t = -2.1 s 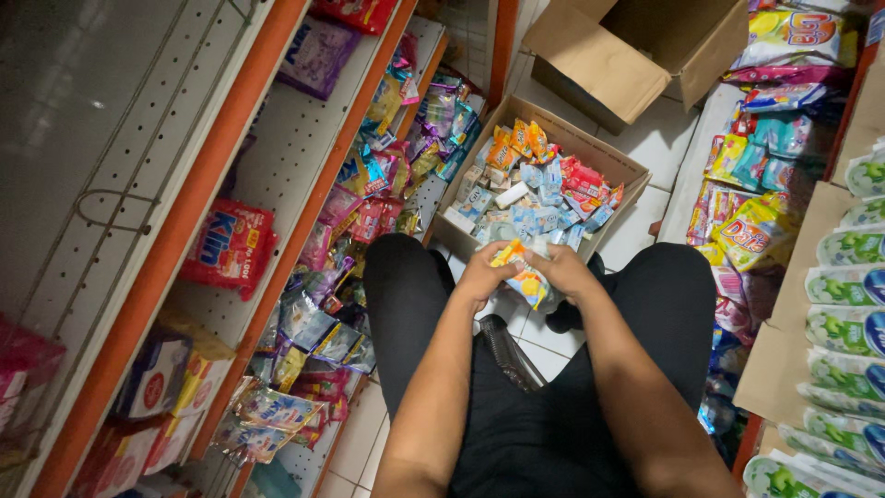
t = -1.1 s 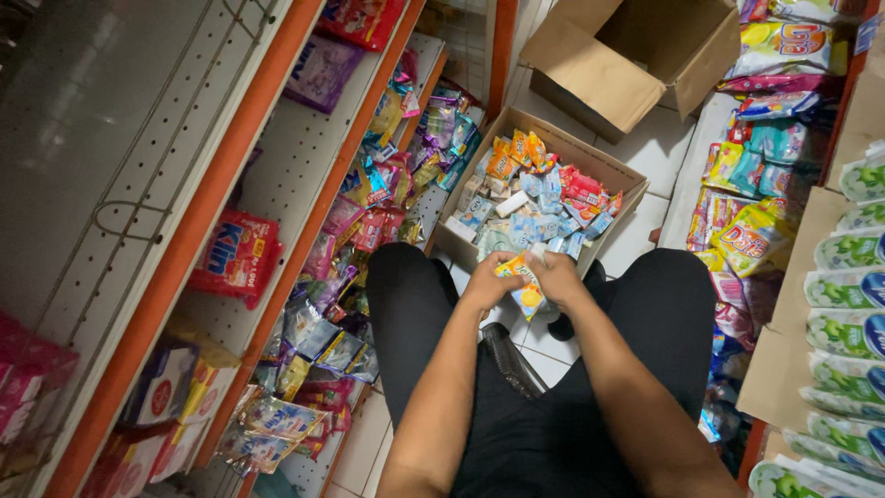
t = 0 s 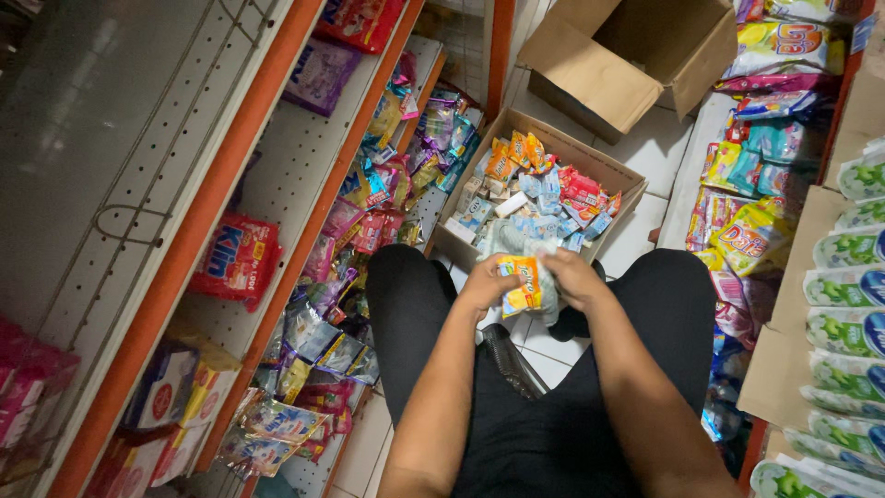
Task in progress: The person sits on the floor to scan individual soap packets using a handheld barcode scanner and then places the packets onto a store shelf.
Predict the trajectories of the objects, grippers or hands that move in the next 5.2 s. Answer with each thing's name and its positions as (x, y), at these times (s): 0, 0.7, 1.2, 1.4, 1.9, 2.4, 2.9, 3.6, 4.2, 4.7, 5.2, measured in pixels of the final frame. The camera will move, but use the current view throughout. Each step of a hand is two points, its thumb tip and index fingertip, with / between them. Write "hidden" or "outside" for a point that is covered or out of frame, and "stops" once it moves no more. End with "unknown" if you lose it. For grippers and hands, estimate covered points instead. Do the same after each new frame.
pale green checked cloth: (543, 284) (509, 252) (544, 267) (510, 250) (544, 273) (546, 286) (518, 251) (543, 283) (527, 252) (532, 253) (523, 255)
right hand: (540, 252)/(528, 251) (527, 265)/(521, 265) (555, 236)/(534, 245) (538, 253)/(530, 254) (550, 244)/(532, 253) (559, 236)/(552, 251) (538, 263)/(531, 261) (540, 254)/(531, 257) (536, 258)/(530, 257) (529, 259)/(531, 257) (523, 264)/(523, 264)

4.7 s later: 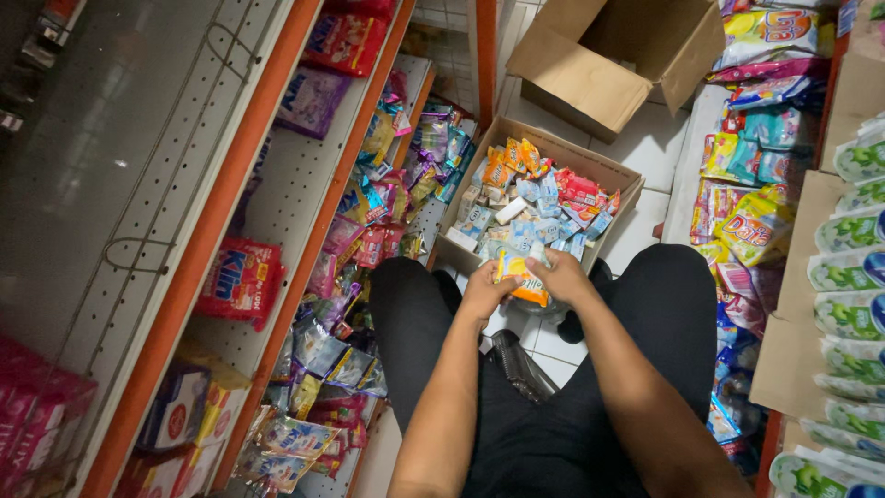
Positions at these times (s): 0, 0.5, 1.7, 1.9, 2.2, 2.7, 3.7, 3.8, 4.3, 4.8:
pale green checked cloth: (531, 256) (522, 259) (527, 275) (527, 278) (529, 283) (511, 266) (535, 282) (536, 278) (509, 266) (506, 262)
left hand: (521, 279)/(515, 269) (523, 287)/(514, 268) (523, 293)/(514, 269) (525, 289)/(519, 274) (514, 284)/(509, 271) (521, 289)/(519, 278) (520, 294)/(517, 278) (519, 294)/(514, 281) (524, 302)/(521, 291) (524, 303)/(522, 290)
right hand: (528, 263)/(530, 260) (522, 267)/(522, 267) (519, 270)/(515, 272) (534, 249)/(526, 260) (521, 270)/(517, 270) (525, 256)/(525, 260) (556, 238)/(522, 253) (547, 247)/(525, 248) (522, 270)/(528, 273) (525, 272)/(516, 270)

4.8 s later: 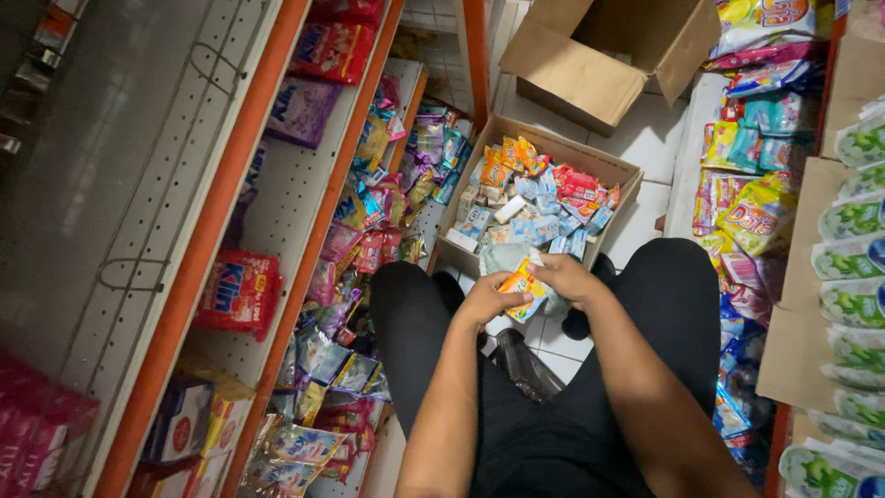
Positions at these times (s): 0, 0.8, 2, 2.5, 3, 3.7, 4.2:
orange Jelita soap packet: (524, 290) (516, 283) (508, 273) (523, 276) (532, 295) (521, 292) (525, 294)
pale green checked cloth: (510, 259) (532, 279) (538, 292) (548, 281) (513, 265) stops
left hand: (529, 298)/(528, 285) (515, 285)/(505, 269) (507, 275)/(503, 257) (518, 288)/(514, 262) (527, 304)/(532, 281) (522, 298)/(520, 277) (525, 297)/(520, 286)
right hand: (529, 267)/(520, 266) (526, 266)/(525, 263) (525, 266)/(517, 267) (551, 241)/(539, 261) (540, 251)/(539, 257) (519, 267)/(530, 270) (518, 270)/(532, 273)

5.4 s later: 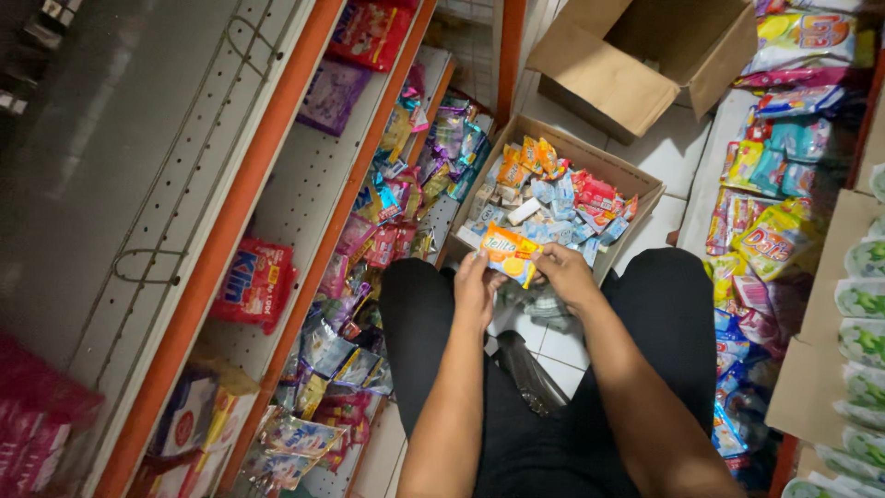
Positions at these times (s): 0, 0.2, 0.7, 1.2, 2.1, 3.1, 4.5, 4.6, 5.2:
orange Jelita soap packet: (510, 255) (513, 263) (461, 275) (369, 317) hidden hidden hidden hidden hidden
pale green checked cloth: (539, 299) (539, 299) (539, 299) (539, 299) (539, 299) (539, 299) (539, 299) (539, 299) (494, 244)
left hand: (483, 255)/(491, 252) (486, 258)/(487, 258) (443, 283)/(441, 281) (346, 331)/(342, 332) unknown
right hand: (535, 258)/(533, 263) (538, 261)/(536, 264) (480, 254)/(481, 254) (386, 295)/(384, 290) unknown

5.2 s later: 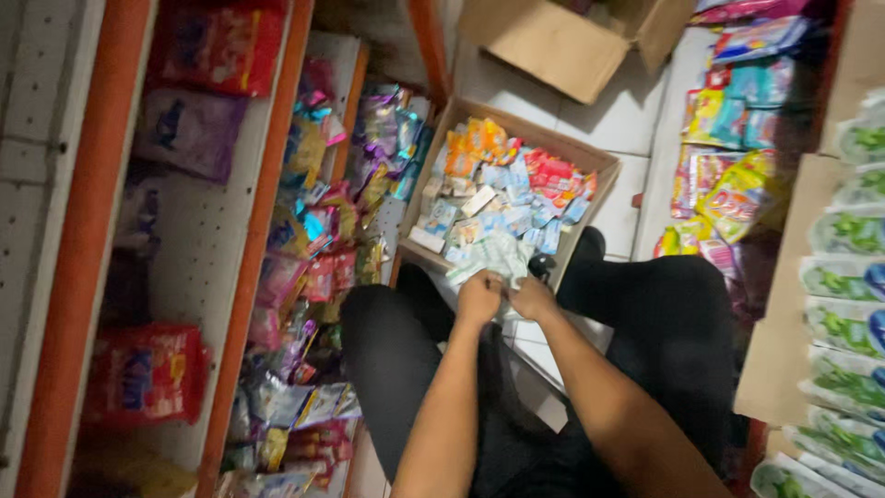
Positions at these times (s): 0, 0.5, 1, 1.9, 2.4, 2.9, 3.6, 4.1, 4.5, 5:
pale green checked cloth: (494, 263) (504, 279) (537, 305) (546, 316) (547, 335) (547, 335) (532, 295) (517, 210) (521, 190) (534, 203)
orange Jelita soap packet: (459, 155) (459, 155) (459, 155) (459, 155) (459, 155) (459, 155) (459, 155) (459, 155) (477, 152) (496, 198)
left hand: (497, 278)/(498, 277) (475, 247)/(455, 249) (512, 291)/(499, 260) (522, 293)/(527, 292) (515, 296)/(522, 292) (523, 294)/(526, 291) (501, 257)/(499, 259) (481, 172)/(480, 179) (482, 161)/(473, 153) (495, 221)/(491, 225)
right hand: (503, 284)/(515, 275) (525, 277)/(527, 277) (533, 288)/(526, 288) (542, 282)/(543, 274) (545, 291)/(544, 285) (547, 296)/(545, 286) (527, 257)/(525, 246) (528, 229)/(527, 210) (529, 220)/(527, 203) (536, 225)/(537, 190)

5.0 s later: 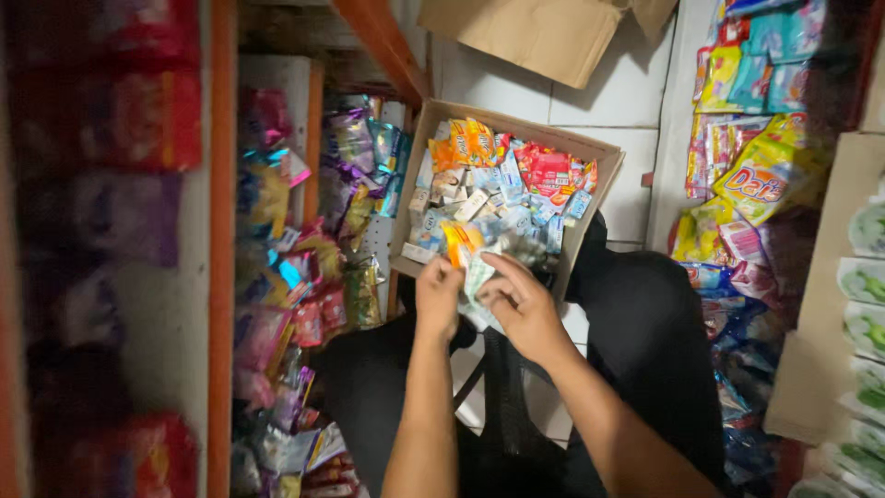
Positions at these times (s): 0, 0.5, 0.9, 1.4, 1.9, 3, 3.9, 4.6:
pale green checked cloth: (480, 286) (477, 393) (500, 377) (517, 368) (515, 391) (493, 363) (507, 398) (508, 380)
orange Jelita soap packet: (459, 243) (459, 405) (459, 384) (470, 377) (483, 393) (492, 388) (482, 395) (474, 389)
left hand: (460, 274)/(456, 282) (475, 411)/(462, 403) (471, 392)/(465, 366) (460, 387)/(466, 364) (490, 413)/(485, 386) (520, 422)/(515, 403) (509, 413)/(510, 400) (484, 413)/(490, 399)
right hand: (492, 299)/(486, 260) (470, 380)/(479, 349) (489, 353)/(496, 331) (510, 321)/(525, 340) (486, 358)/(503, 357) (488, 344)/(503, 353) (481, 385)/(488, 378) (488, 367)/(501, 359)

